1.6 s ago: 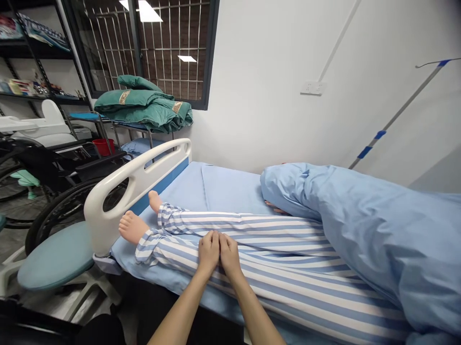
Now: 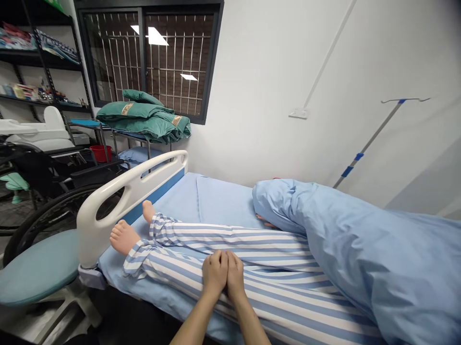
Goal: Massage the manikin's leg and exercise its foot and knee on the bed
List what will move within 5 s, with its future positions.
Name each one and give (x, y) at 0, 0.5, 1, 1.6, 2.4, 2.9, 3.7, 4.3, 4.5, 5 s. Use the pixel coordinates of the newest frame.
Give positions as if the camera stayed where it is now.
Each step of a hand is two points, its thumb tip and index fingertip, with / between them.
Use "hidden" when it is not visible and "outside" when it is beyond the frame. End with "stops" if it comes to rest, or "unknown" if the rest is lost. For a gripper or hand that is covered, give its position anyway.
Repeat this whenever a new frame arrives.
manikin leg in striped pajamas: (212, 282) (212, 280) (212, 281) (216, 279) (216, 283) (215, 280) (214, 281) (215, 282) (217, 280) (221, 284)
left hand: (223, 250)/(225, 261) (221, 250)/(225, 261) (222, 250)/(225, 262) (231, 248)/(231, 261) (232, 254)/(233, 268) (242, 250)/(239, 262) (247, 262)/(250, 272) (251, 257)/(251, 269) (266, 252)/(266, 267) (267, 269)/(270, 284)
right hand: (227, 250)/(224, 257) (225, 245)/(228, 257) (225, 253)/(223, 264) (233, 250)/(230, 260) (248, 257)/(252, 273) (253, 257)/(255, 272) (261, 255)/(266, 272) (272, 269)/(278, 286) (273, 269)/(278, 286) (276, 270)/(277, 285)

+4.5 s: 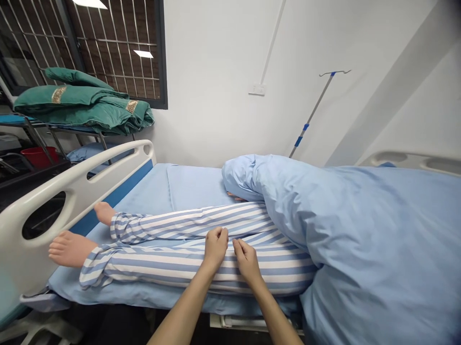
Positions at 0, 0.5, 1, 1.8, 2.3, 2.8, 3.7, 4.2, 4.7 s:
manikin leg in striped pajamas: (182, 266) (189, 269) (187, 272) (188, 273) (187, 271) (188, 269) (171, 277) (150, 266) (155, 265)
left hand: (225, 228)/(226, 242) (230, 242)/(233, 254) (229, 243)/(234, 253) (237, 239)/(243, 248) (237, 247)/(243, 257) (227, 249)/(231, 260) (131, 243)/(134, 246) stops
right hand: (234, 241)/(239, 255) (235, 241)/(238, 254) (243, 244)/(250, 256) (251, 242)/(255, 256) (254, 234)/(262, 248) (255, 243)/(262, 256) unknown

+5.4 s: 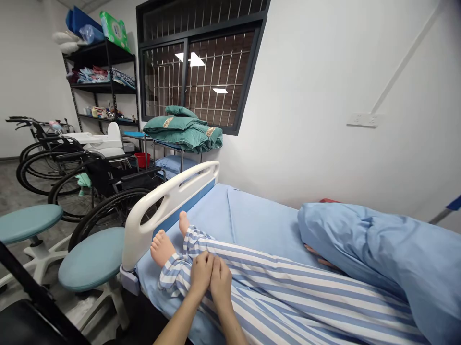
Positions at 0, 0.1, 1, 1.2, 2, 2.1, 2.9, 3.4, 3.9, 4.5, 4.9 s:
manikin leg in striped pajamas: (232, 306) (231, 306) (234, 309) (232, 309) (234, 310) (233, 308) (238, 311) (248, 316) (245, 317) (250, 320) (255, 322)
left hand: (212, 252)/(213, 262) (211, 255)/(213, 264) (211, 257)/(212, 268) (212, 257)/(212, 268) (218, 259)/(219, 270) (218, 259)/(219, 270) (222, 260)/(222, 271) (229, 260)/(227, 273) (229, 264)/(230, 277) (233, 268)/(232, 281) (244, 264)/(240, 277)
right hand: (217, 256)/(210, 265) (217, 256)/(210, 265) (213, 262)/(210, 276) (216, 259)/(211, 275) (224, 259)/(218, 271) (224, 258)/(218, 271) (228, 263)/(220, 273) (234, 263)/(228, 275) (236, 261)/(232, 275) (240, 272)/(234, 286) (249, 272)/(243, 287)

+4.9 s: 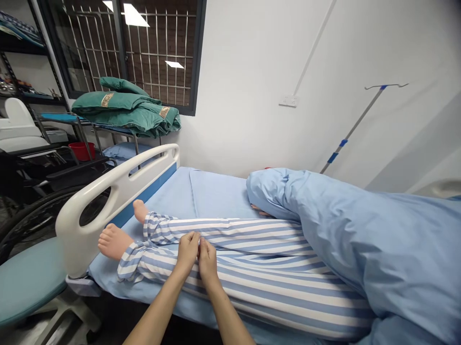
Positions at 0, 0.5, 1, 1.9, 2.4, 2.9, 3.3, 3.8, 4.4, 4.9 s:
left hand: (198, 233)/(195, 245) (198, 240)/(198, 250) (201, 245)/(200, 254) (212, 242)/(215, 253) (212, 244)/(216, 255) (219, 248)/(218, 259) (229, 241)/(227, 252) (225, 247)/(226, 258) (228, 249)/(227, 261) (240, 241)/(238, 254)
right hand: (201, 239)/(198, 252) (202, 239)/(199, 251) (208, 244)/(209, 259) (217, 243)/(213, 254) (215, 241)/(218, 256) (224, 245)/(223, 257) (232, 243)/(227, 253) (231, 245)/(229, 254) (239, 252)/(241, 267) (247, 249)/(247, 264)

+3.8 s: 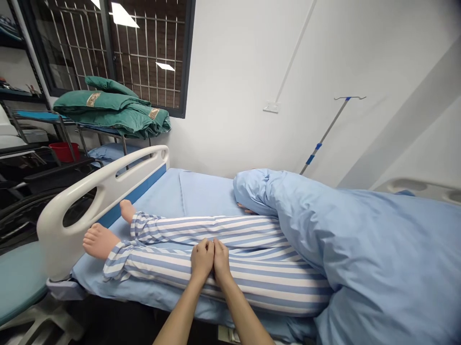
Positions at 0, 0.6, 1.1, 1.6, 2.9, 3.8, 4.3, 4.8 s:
left hand: (210, 242)/(211, 252) (213, 244)/(212, 254) (223, 235)/(221, 247) (223, 245)/(225, 256) (236, 248)/(236, 260) (236, 252)/(237, 263) (250, 238)/(249, 253) (248, 252)/(251, 264)
right hand: (215, 239)/(213, 248) (223, 245)/(224, 259) (229, 242)/(229, 256) (228, 242)/(231, 255) (241, 244)/(241, 256) (243, 246)/(245, 260) (252, 245)/(249, 256) (253, 250)/(247, 263)

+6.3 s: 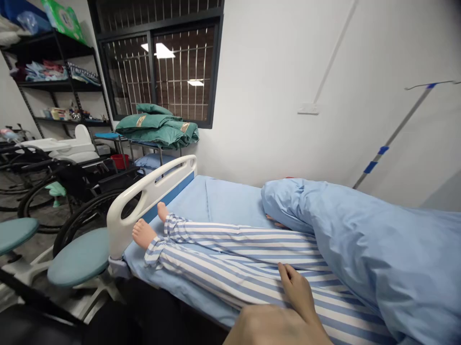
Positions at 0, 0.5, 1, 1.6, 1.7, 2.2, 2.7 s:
manikin leg in striped pajamas: (221, 276) (221, 276) (221, 276) (221, 276) (221, 276) (190, 268) (206, 267)
right hand: (279, 265)/(283, 279) (276, 267)/(281, 281) (272, 270)/(280, 283) (157, 208)/(167, 192) (155, 213)/(165, 199) (164, 230)/(174, 221) (164, 230)/(173, 221)

